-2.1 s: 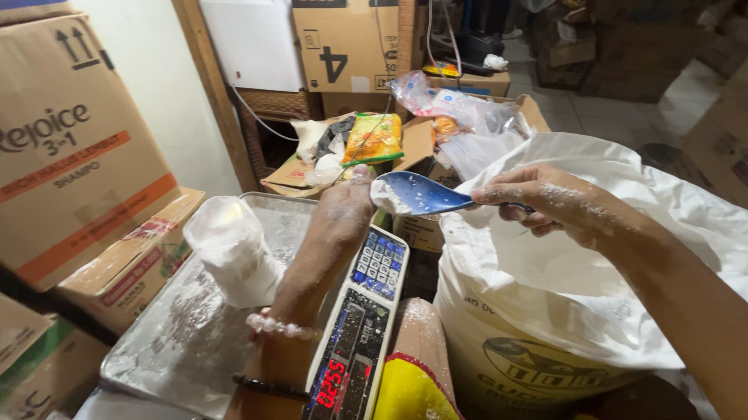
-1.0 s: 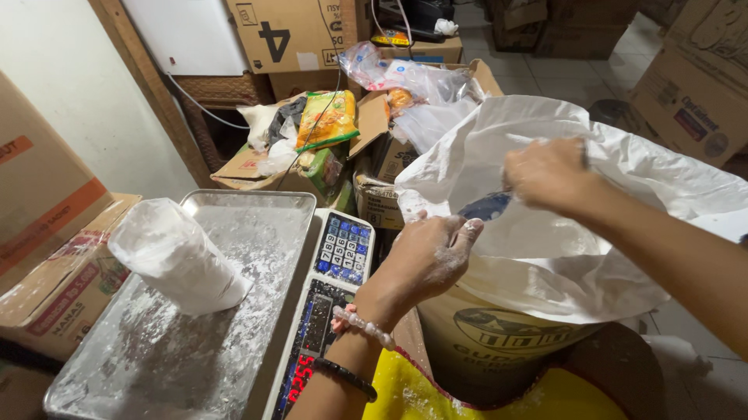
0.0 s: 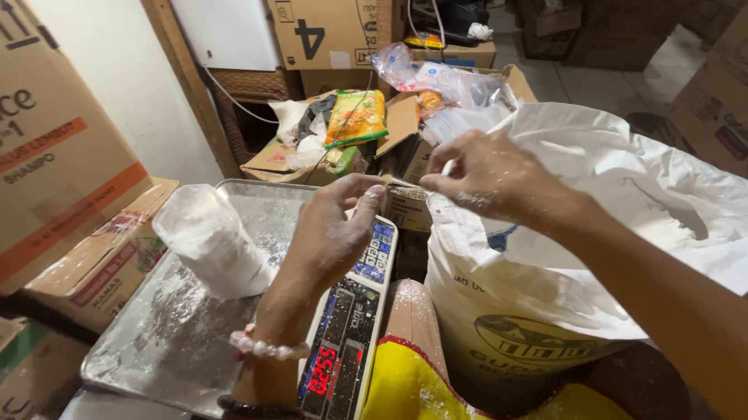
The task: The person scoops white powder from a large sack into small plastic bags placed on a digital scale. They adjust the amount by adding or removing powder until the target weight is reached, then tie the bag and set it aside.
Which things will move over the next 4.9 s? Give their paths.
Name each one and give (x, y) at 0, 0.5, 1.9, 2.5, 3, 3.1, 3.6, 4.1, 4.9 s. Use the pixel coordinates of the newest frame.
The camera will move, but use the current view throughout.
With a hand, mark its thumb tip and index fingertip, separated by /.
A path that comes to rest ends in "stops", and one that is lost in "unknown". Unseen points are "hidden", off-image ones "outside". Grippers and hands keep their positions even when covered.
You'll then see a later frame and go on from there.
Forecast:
small clear plastic bag of white powder: (215, 243) (215, 243) (184, 242) (173, 241) (174, 240) (175, 241) (201, 256) (216, 261) (225, 276)
left hand: (381, 190)/(385, 184) (229, 259)/(237, 257) (91, 210)/(91, 208) (81, 197)/(74, 204) (64, 205)/(68, 201) (63, 203)/(70, 197) (88, 193)/(85, 176) (211, 221)/(209, 216) (197, 205)/(186, 218)
right hand: (428, 188)/(437, 185) (276, 235)/(280, 230) (191, 171)/(199, 167) (153, 140)/(158, 126) (164, 133)/(166, 122) (180, 151)/(175, 115) (130, 244)/(147, 222) (122, 228)/(161, 228) (156, 210)/(155, 228)

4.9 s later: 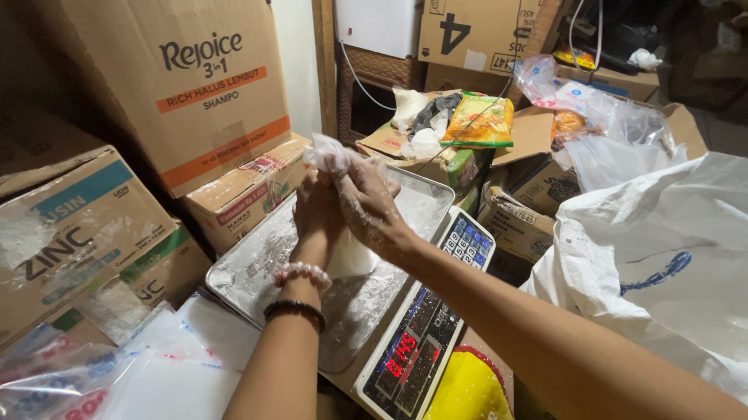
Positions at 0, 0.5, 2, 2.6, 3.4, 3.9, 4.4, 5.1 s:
small clear plastic bag of white powder: (348, 239) (346, 244) (352, 246) (342, 237) (359, 247) (353, 218) (344, 240) (337, 242)
left hand: (346, 170)/(329, 178) (335, 167)/(326, 178) (353, 175)/(343, 184) (332, 170)/(346, 196) (337, 197)/(344, 191) (345, 170)/(337, 186) (351, 185)/(350, 201) (328, 216)/(331, 200)
right hand: (329, 165)/(321, 180) (323, 164)/(303, 184) (357, 208)/(348, 172) (357, 167)/(349, 161) (366, 158)/(355, 152) (343, 154)/(330, 170) (355, 197)/(346, 208) (340, 203)/(357, 151)

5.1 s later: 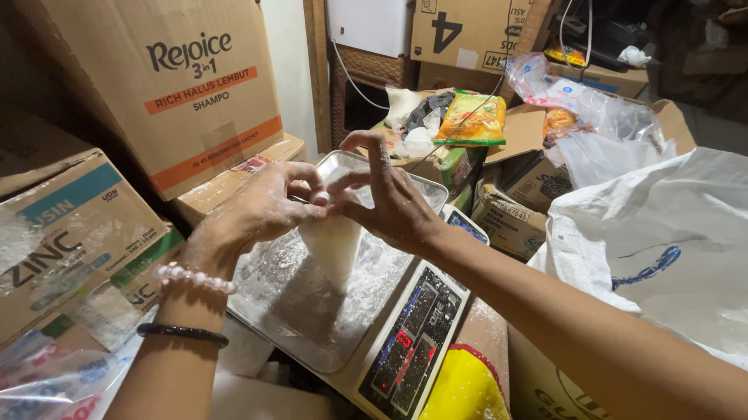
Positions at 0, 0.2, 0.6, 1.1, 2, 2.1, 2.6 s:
left hand: (322, 215)/(325, 199) (314, 216)/(325, 205) (328, 200)/(332, 194) (328, 197)/(327, 196) (329, 196)/(335, 199) (329, 192)/(334, 198) (329, 190)/(330, 194)
right hand: (334, 202)/(349, 149) (326, 208)/(340, 158) (342, 192)/(341, 160) (337, 186)/(334, 188) (335, 200)/(327, 188) (339, 206)/(331, 199) (330, 193)/(333, 188)

